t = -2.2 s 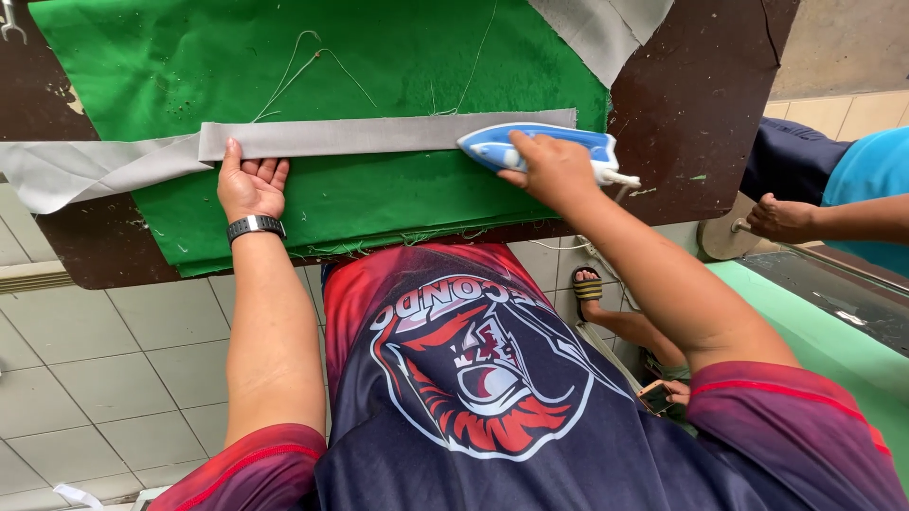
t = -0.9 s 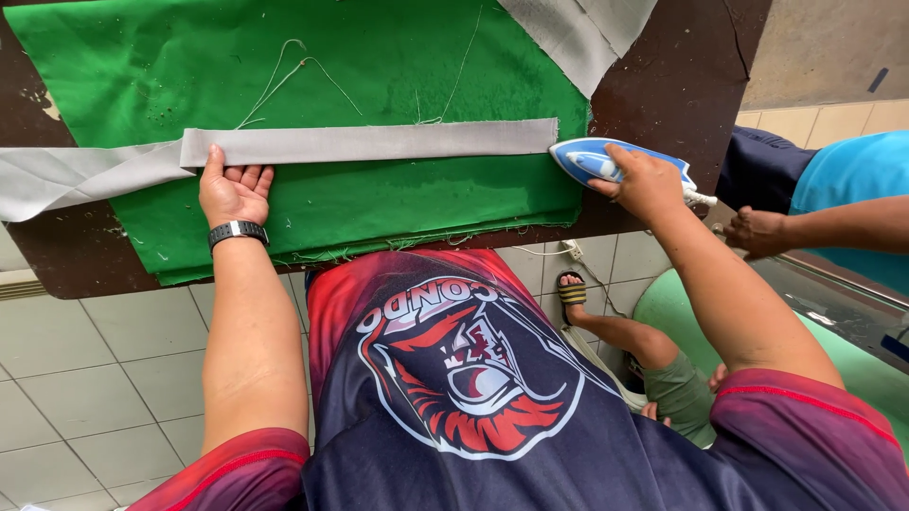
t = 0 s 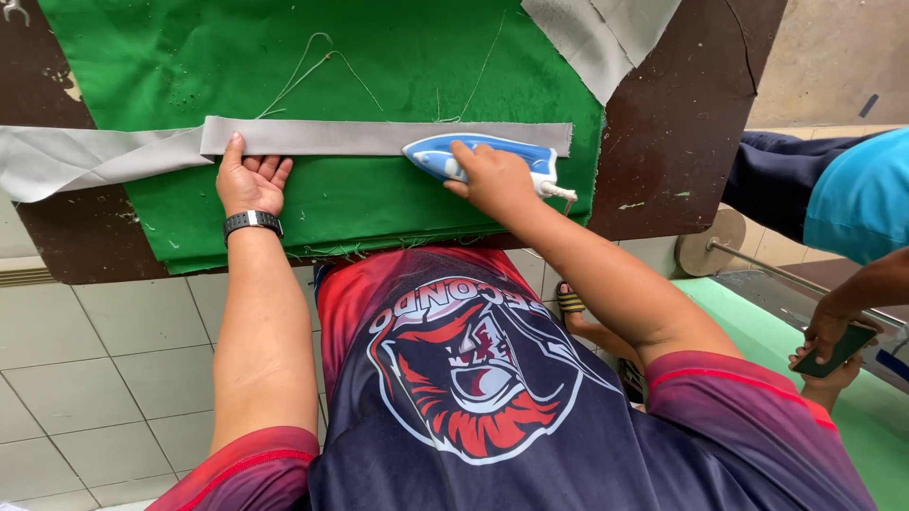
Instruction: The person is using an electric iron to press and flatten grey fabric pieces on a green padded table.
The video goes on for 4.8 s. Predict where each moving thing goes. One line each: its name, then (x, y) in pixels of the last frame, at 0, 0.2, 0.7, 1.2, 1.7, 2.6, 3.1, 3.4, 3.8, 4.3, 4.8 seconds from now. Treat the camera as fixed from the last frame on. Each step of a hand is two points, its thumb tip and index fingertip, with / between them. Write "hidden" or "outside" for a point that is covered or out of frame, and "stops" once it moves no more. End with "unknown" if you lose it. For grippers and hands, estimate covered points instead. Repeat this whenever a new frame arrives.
blue and white electric iron: (483, 159) (539, 160) (575, 161) (600, 166) (563, 146) (570, 156) (491, 197) stops
long grey fabric strip: (305, 138) (307, 137) (307, 139) (308, 137) (307, 134) (306, 135) (309, 133) (313, 136) (315, 134) (431, 127) (465, 109)
left hand: (238, 129)/(242, 141) (237, 130)/(241, 142) (235, 132)/(243, 143) (234, 130)/(243, 141) (236, 127)/(242, 139) (237, 128)/(243, 137) (230, 123)/(243, 133) (249, 124)/(261, 133) (244, 123)/(256, 121) (241, 119)/(244, 118) (202, 118)/(216, 130)
right hand: (451, 187)/(456, 148) (511, 182)/(519, 145) (549, 180)/(562, 143) (574, 180)/(588, 145) (533, 164)/(548, 122) (539, 174)/(551, 137) (461, 221)/(472, 184) (549, 139)/(561, 140) (562, 146)/(566, 144) (762, 148)/(768, 137) (727, 84)/(739, 63)

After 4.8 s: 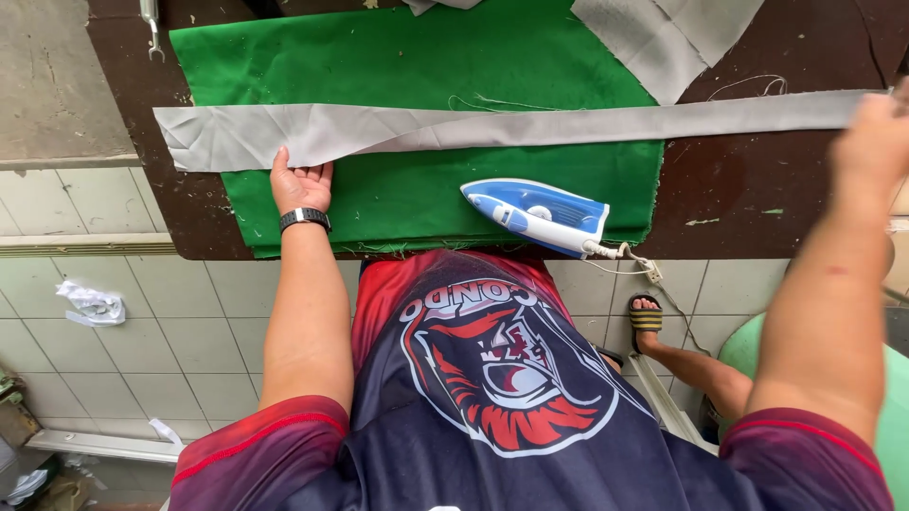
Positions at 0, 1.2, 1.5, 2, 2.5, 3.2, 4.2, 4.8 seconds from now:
blue and white electric iron: (540, 214) (549, 211) (550, 208) (567, 180) (549, 221) (534, 224) (534, 163) (523, 144)
long grey fabric strip: (511, 128) (485, 132) (468, 129) (482, 126) (472, 124) (463, 126) (436, 129) (427, 128)
left hand: (282, 139)/(296, 148) (173, 172)/(156, 170) (299, 191)/(285, 169) (284, 144)/(282, 145) (281, 142)/(279, 142) (286, 142)/(283, 142) (279, 139)/(278, 141) (274, 132)/(271, 136)
right hand: (834, 94)/(851, 68) (459, 210)/(464, 185) (492, 225)/(510, 189) (517, 190)/(541, 147) (505, 204)/(518, 173) (504, 215)/(508, 184) (466, 177)/(494, 128) (456, 170)/(463, 126)

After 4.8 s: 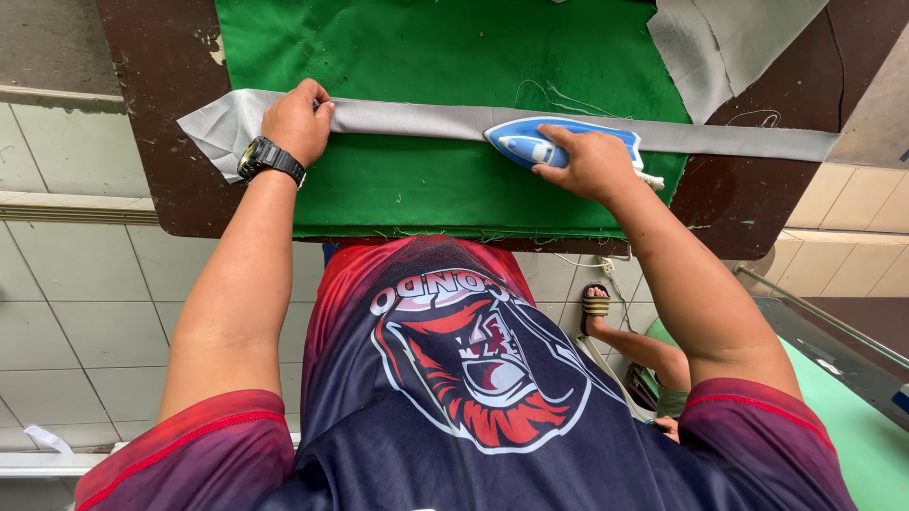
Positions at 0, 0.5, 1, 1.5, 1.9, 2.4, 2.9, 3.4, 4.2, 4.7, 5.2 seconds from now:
blue and white electric iron: (565, 148) (487, 142) (493, 142) (474, 137) (620, 154) (569, 149) (437, 137) (396, 131) (440, 142) (376, 136) (377, 134)
long grey fabric strip: (497, 124) (511, 124) (515, 127) (512, 126) (519, 125) (512, 126) (507, 131) (470, 127) (482, 124) (484, 128) (494, 124)
left hand: (329, 104)/(323, 108) (327, 105)/(323, 109) (328, 102)/(322, 106) (327, 103)/(321, 106) (326, 101)/(320, 104) (326, 100)/(319, 104) (330, 117)/(317, 106) (203, 111)/(213, 109) (173, 97)/(170, 100) (175, 91)/(175, 101) (183, 91)/(179, 95)
right hand: (537, 170)/(543, 128) (455, 166)/(460, 125) (456, 166)/(464, 123) (442, 162)/(447, 121) (596, 175)/(604, 132) (538, 166)/(548, 127) (400, 159)/(408, 113) (360, 155)/(367, 108) (403, 162)/(416, 118) (340, 157)/(350, 112) (339, 156)/(350, 114)

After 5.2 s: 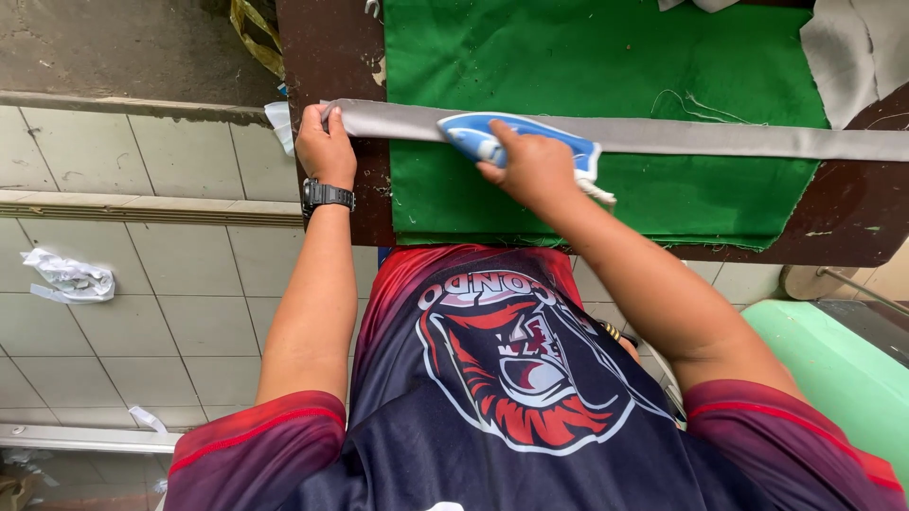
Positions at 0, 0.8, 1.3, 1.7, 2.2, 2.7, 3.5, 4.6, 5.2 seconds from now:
blue and white electric iron: (521, 146) (454, 143) (552, 148) (456, 138) (586, 149) (665, 153) (577, 151) (727, 163) (721, 159)
long grey fabric strip: (653, 136) (665, 136) (649, 131) (641, 131) (671, 135) (674, 133) (676, 136) (673, 143) (662, 143)
left hand: (334, 108)/(330, 112) (342, 108)/(333, 106) (327, 103)/(320, 102) (323, 102)/(319, 105) (331, 106)/(320, 103) (332, 108)/(325, 109) (440, 147)/(429, 155) (480, 131)/(474, 142) (482, 135)/(475, 135)
right hand: (483, 168)/(495, 126) (412, 165)/(425, 127) (511, 169)/(527, 132) (411, 166)/(425, 140) (547, 165)/(559, 125) (636, 168)/(650, 126) (543, 174)/(553, 133) (696, 182)/(702, 143) (680, 182)/(691, 140)

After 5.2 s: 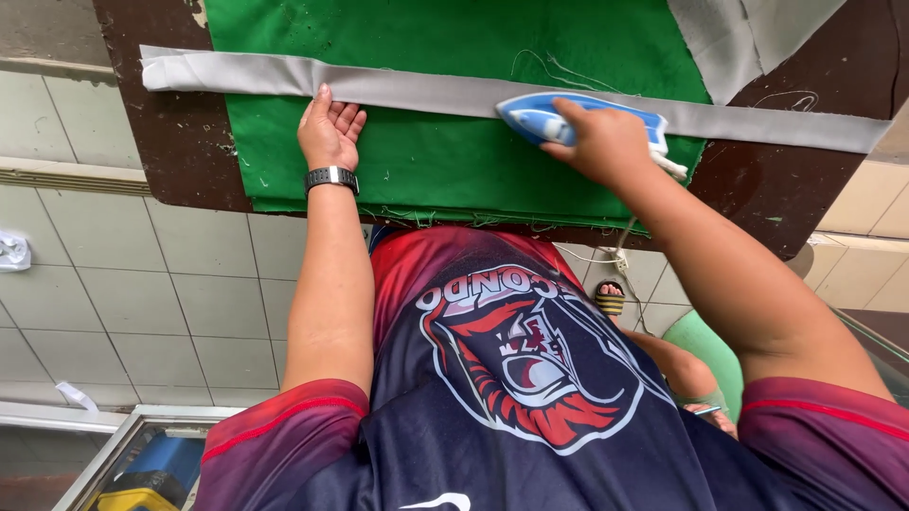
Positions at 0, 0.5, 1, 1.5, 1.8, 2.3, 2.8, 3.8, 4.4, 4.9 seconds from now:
blue and white electric iron: (585, 126) (494, 116) (632, 134) (631, 143) (580, 130) (552, 123) (550, 127) (638, 185) (623, 135) (487, 116)
long grey fabric strip: (504, 99) (506, 99) (512, 104) (493, 104) (480, 100) (474, 96) (468, 97) (467, 102) (431, 97) (428, 93)
left hand: (325, 87)/(330, 91) (328, 88)/(331, 93) (322, 86)/(325, 90) (309, 81)/(310, 88) (307, 82)/(308, 86) (304, 82)/(307, 87) (305, 84)/(308, 88) (346, 91)/(345, 95) (313, 89)/(315, 93) (309, 93)/(314, 95)
right hand: (544, 151)/(556, 105) (458, 143)/(471, 106) (593, 150)/(610, 105) (599, 157)/(614, 110) (543, 154)/(554, 106) (517, 152)/(523, 107) (513, 153)/(521, 104) (613, 196)/(635, 151) (595, 151)/(609, 104) (452, 144)/(460, 104)

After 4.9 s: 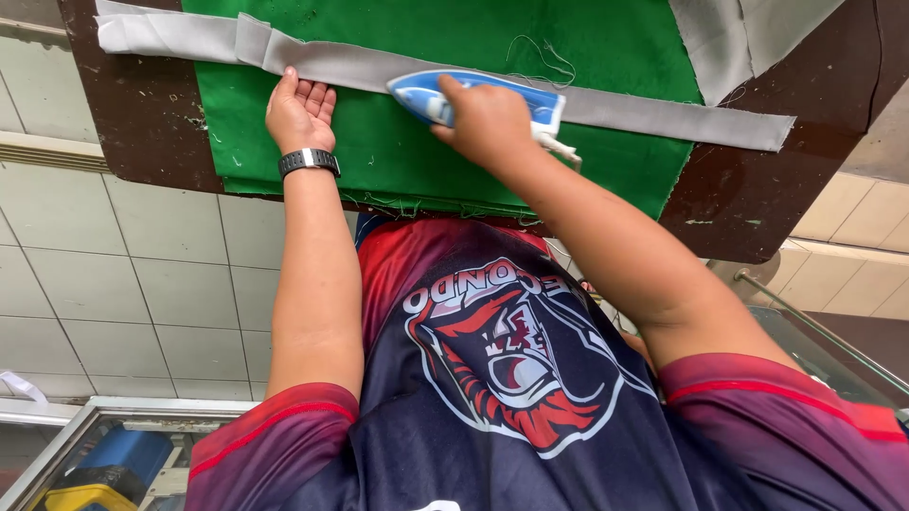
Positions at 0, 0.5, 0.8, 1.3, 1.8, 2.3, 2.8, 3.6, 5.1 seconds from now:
blue and white electric iron: (479, 105) (566, 123) (488, 104) (600, 155) (615, 173) (526, 124) (606, 131) (479, 130) (563, 126)
long grey fabric strip: (419, 77) (426, 81) (430, 78) (433, 85) (390, 86) (384, 85) (381, 87) (371, 86) (331, 85)
left hand: (289, 70)/(295, 72) (288, 70)/(295, 72) (288, 70)/(297, 72) (350, 70)/(350, 82) (295, 75)/(295, 90) (297, 75)/(301, 89) (293, 80)/(300, 89) (279, 77)/(291, 88) (256, 76)/(261, 83)
right hand: (442, 133)/(452, 91) (527, 146)/(539, 99) (451, 134)/(460, 93) (565, 180)/(574, 135) (587, 194)/(598, 149) (488, 150)/(494, 103) (574, 156)/(579, 109) (444, 162)/(443, 113) (526, 154)/(534, 105)

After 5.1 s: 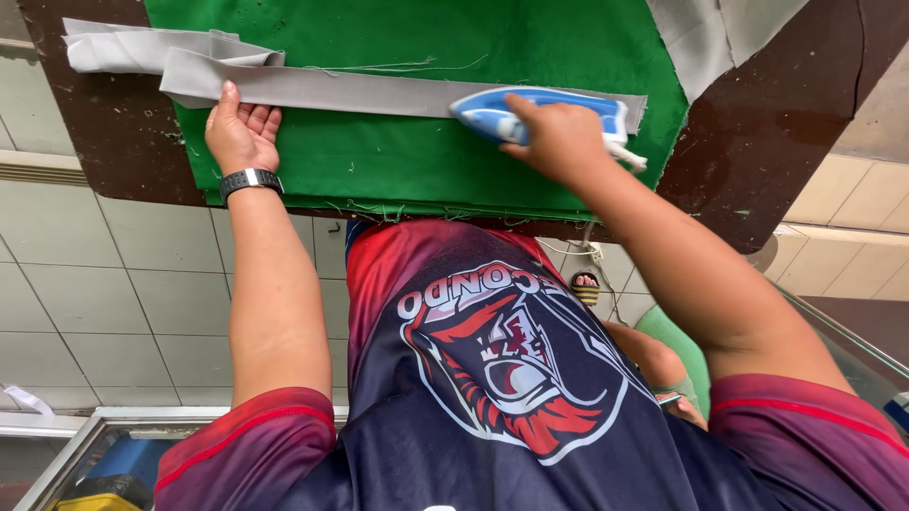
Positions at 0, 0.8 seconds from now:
blue and white electric iron: (541, 121) (606, 133)
right hand: (505, 151)/(510, 100) (574, 160)/(584, 112)

